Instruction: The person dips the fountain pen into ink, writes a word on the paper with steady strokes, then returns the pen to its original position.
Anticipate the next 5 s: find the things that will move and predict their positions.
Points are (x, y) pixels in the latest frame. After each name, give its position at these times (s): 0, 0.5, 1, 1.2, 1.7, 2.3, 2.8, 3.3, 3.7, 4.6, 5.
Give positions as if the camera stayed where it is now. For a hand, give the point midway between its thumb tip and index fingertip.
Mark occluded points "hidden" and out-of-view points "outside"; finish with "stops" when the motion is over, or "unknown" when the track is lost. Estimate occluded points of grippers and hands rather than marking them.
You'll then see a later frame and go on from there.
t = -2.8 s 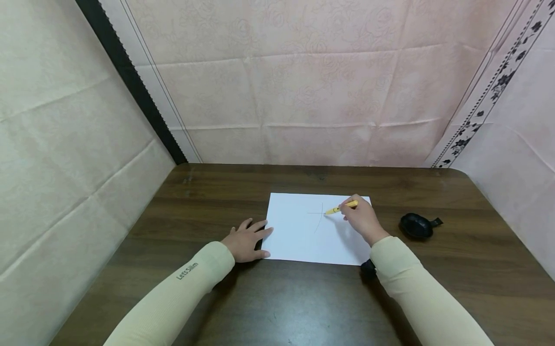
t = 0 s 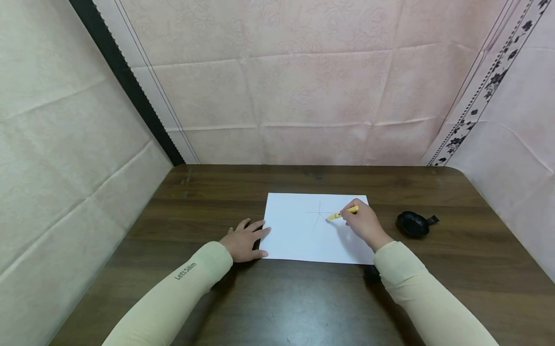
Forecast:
yellow fountain pen: (343, 213) (345, 216) (347, 218) (348, 219) (350, 221) (356, 223) (359, 224) (361, 222) (365, 220) (373, 217) (379, 214)
right hand: (341, 213) (343, 215) (345, 217) (346, 218) (348, 221) (353, 223) (356, 223) (359, 220) (362, 219) (370, 216) (377, 214)

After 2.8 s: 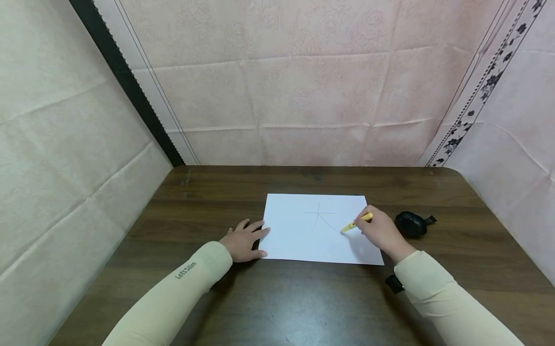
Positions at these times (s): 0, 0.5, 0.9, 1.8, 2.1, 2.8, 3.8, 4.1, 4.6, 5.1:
yellow fountain pen: (357, 224) (359, 221) (363, 220) (371, 217) (377, 214) (393, 208) (412, 204) (416, 204) (423, 206) (429, 209)
right hand: (355, 223) (357, 220) (360, 219) (368, 216) (375, 214) (390, 209) (408, 204) (414, 204) (421, 207) (429, 211)

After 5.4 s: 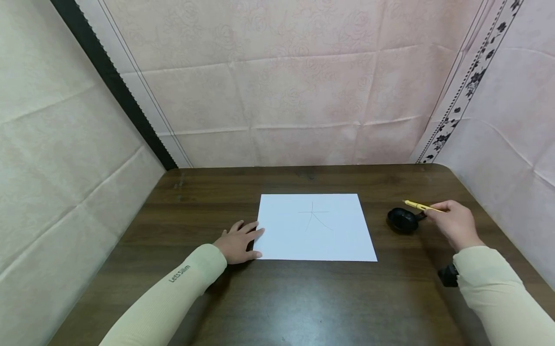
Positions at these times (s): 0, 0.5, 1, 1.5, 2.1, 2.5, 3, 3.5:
yellow fountain pen: (425, 208) (429, 211) (431, 213) (432, 218) (433, 221) (432, 222) (431, 226) hidden
right hand: (426, 210) (432, 214) (433, 219) (433, 223) (434, 225) (434, 229) (430, 233) unknown

